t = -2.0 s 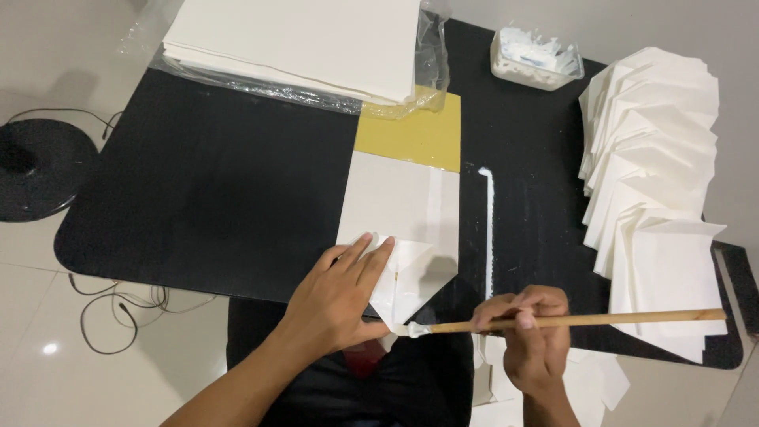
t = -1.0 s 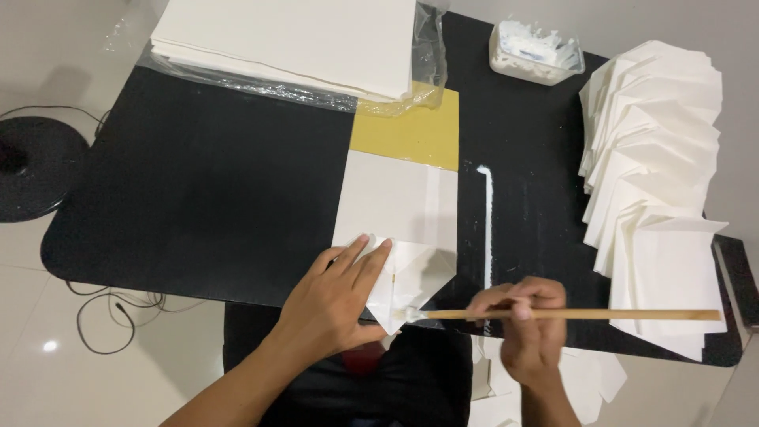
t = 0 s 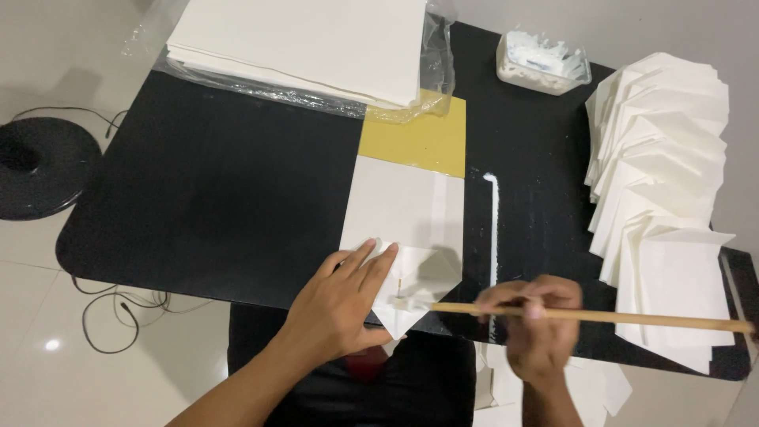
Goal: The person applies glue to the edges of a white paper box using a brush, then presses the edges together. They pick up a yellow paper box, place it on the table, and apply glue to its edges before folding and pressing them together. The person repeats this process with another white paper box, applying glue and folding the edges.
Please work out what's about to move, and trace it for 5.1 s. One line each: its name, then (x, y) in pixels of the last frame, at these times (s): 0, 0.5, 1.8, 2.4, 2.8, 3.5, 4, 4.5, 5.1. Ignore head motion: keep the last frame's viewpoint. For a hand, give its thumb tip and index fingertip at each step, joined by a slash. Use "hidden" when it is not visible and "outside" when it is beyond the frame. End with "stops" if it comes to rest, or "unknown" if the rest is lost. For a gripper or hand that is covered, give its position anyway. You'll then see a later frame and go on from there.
wooden glue brush: (581, 316) (567, 312) (603, 76) (566, 83) stops
folded white paper bag: (404, 237) (403, 239) (407, 243) (405, 238) (403, 242) (398, 244) (367, 277) (323, 275) (311, 281)
yellow cardboard template: (414, 141) (414, 141) (414, 141) (414, 141) (414, 141) (407, 151) (403, 177) (413, 202) (426, 219)
left hand: (395, 333)/(395, 251) (391, 333)/(394, 253) (403, 305)/(398, 240) (409, 281)/(405, 229) (388, 294)/(393, 232) (379, 293)/(385, 292) (328, 348)/(349, 321) (270, 329)/(253, 350) (246, 296)/(232, 339)
right hand: (528, 301)/(530, 295) (524, 297)/(520, 294) (586, 64)/(581, 60) (544, 140)/(584, 116) (417, 319)/(436, 257) (406, 307)/(407, 283) (361, 395)/(361, 329) (409, 222)/(468, 201) (537, 220)/(466, 211)

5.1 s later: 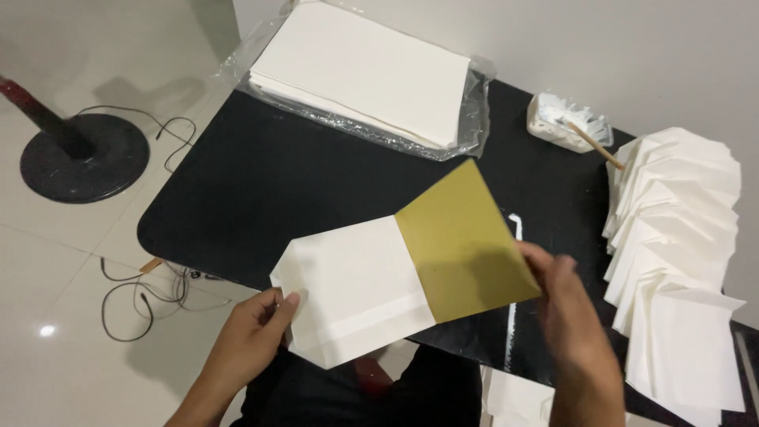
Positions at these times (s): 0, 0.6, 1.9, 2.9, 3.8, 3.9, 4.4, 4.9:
folded white paper bag: (353, 289) (304, 310) (267, 316) (685, 366) (675, 359) (671, 349) (673, 341) (679, 343)
yellow cardboard template: (465, 247) (374, 284) (458, 263) (504, 261) (443, 244) (443, 247) stops
left hand: (296, 294)/(279, 332) (298, 300)/(282, 325) (178, 288)/(176, 300) (639, 390)/(648, 325) (415, 303)/(410, 262) (412, 305)/(403, 269) (400, 310)/(394, 260) (416, 308)/(392, 243)
right hand: (569, 258)/(500, 245) (409, 282)/(451, 247) (496, 184)/(506, 204) outside (696, 335)/(724, 340) (686, 328)/(717, 341) (677, 306)/(705, 326) (474, 318)/(496, 286)

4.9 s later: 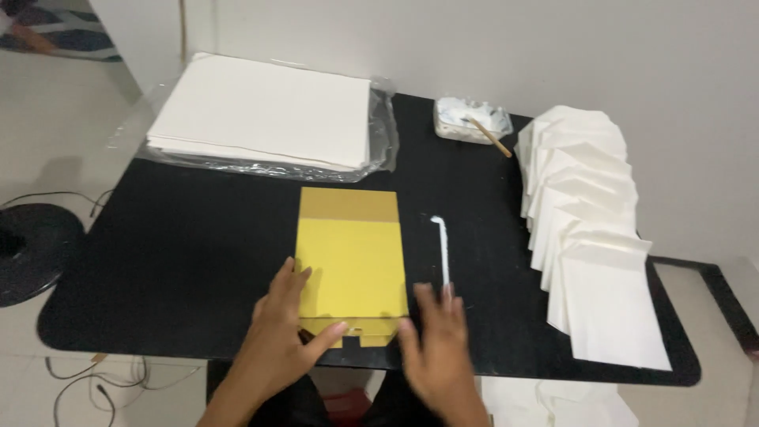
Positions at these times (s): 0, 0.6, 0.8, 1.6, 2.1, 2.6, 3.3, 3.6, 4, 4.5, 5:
yellow cardboard template: (351, 266) (361, 307) (355, 301) (367, 240) (366, 247) stops
left hand: (343, 328)/(310, 270) (369, 330)/(348, 268) (361, 318)/(349, 256) (365, 242)/(358, 193) (310, 166)/(308, 144) (309, 157)/(310, 146) (285, 170)/(315, 138) (303, 153)/(309, 129) (303, 156)/(308, 130) (305, 168)/(307, 125) (300, 159)/(304, 126)
right hand: (403, 324)/(419, 287) (367, 312)/(410, 265) (366, 356)/(389, 300) (366, 315)/(389, 269) (426, 192)/(431, 175) (422, 221)/(423, 205) (421, 218)/(426, 201) (416, 218)/(417, 207) (426, 204)/(418, 207) (431, 209)/(421, 208) (437, 207)/(424, 209)

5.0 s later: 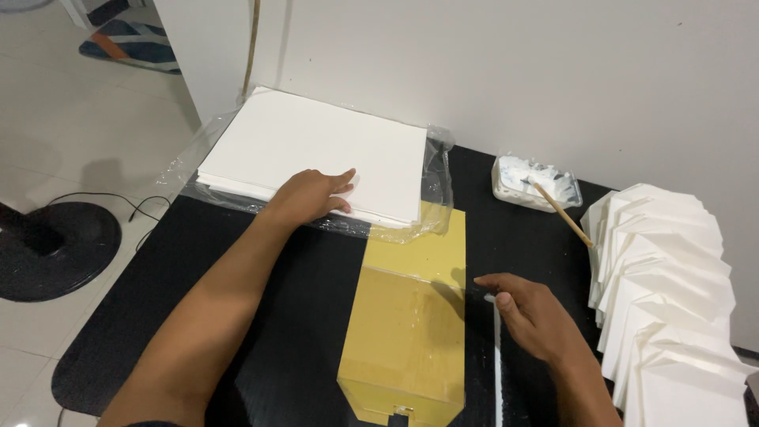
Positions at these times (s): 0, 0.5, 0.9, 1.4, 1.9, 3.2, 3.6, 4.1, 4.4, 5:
white paper sheet: (320, 152) (319, 150) (304, 173) (236, 326) (233, 376) (327, 356) stops
left hand: (345, 207)/(353, 171) (348, 198)/(360, 176) (306, 228)/(330, 198) outside outside outside/(355, 342) outside/(357, 346) outside/(359, 349) outside/(356, 347) (366, 402)/(358, 337)
right hand: (498, 292)/(477, 282) (498, 289)/(479, 283) (438, 381)/(443, 329) (451, 398)/(457, 405) (463, 369)/(474, 377) (448, 421)/(457, 424) (448, 421)/(454, 423) (446, 422)/(453, 421) (439, 425)/(447, 422) (429, 408)/(449, 407)

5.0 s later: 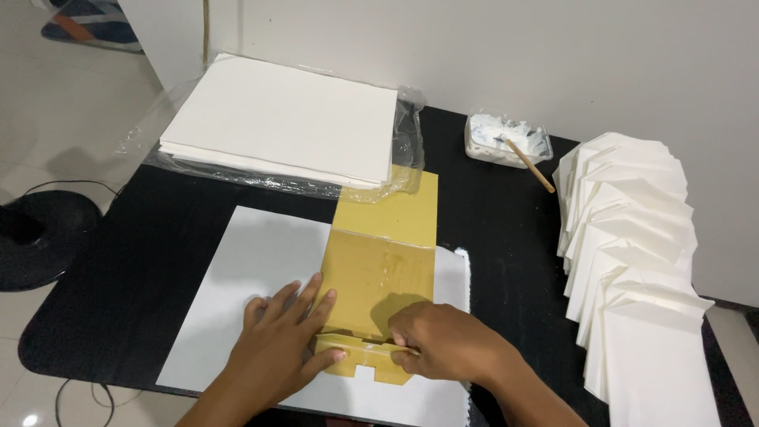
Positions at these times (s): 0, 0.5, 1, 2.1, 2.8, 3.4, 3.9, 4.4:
left hand: (341, 355)/(331, 295) (347, 382)/(325, 292) (345, 374)/(324, 293) (346, 378)/(328, 295) (348, 377)/(325, 293) (348, 380)/(325, 294) outside/(232, 299) (249, 404)/(223, 313)
right hand: (400, 355)/(417, 353) (401, 363)/(415, 359) (397, 355)/(414, 353) (400, 359)/(413, 355) (400, 362)/(414, 355) (377, 386)/(407, 358) stops

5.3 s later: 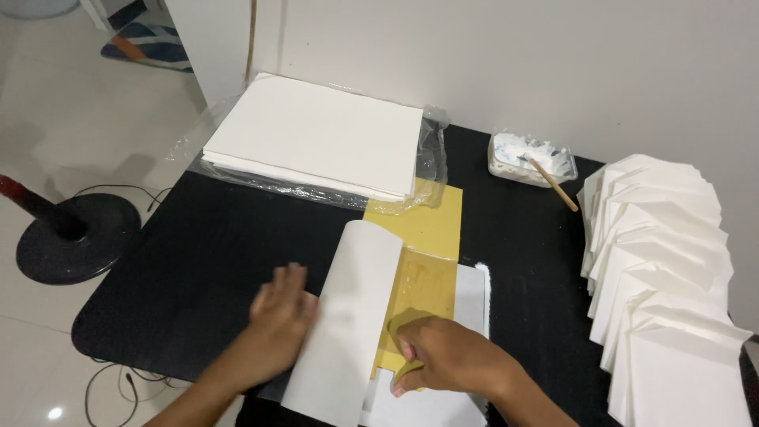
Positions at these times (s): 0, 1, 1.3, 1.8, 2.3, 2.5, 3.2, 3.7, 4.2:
yellow cardboard template: (425, 279) (420, 228) stops
white paper sheet: (356, 323) (393, 336) (394, 337) (394, 338) (395, 339) (394, 339) (392, 339) (392, 338) (400, 339)
left hand: (314, 299)/(301, 270) (401, 323)/(381, 266) (406, 321)/(395, 267) (410, 320)/(398, 267) (409, 321)/(392, 267) (400, 344)/(381, 284) (354, 332)/(359, 277) (362, 390)/(385, 307) (361, 385)/(392, 301)
right hand: (395, 396)/(421, 363) (444, 332)/(468, 324) (442, 334)/(467, 324) (436, 337)/(462, 319) (427, 326)/(458, 319) (427, 327)/(457, 322) (429, 330)/(461, 319) (434, 330)/(456, 322) unknown

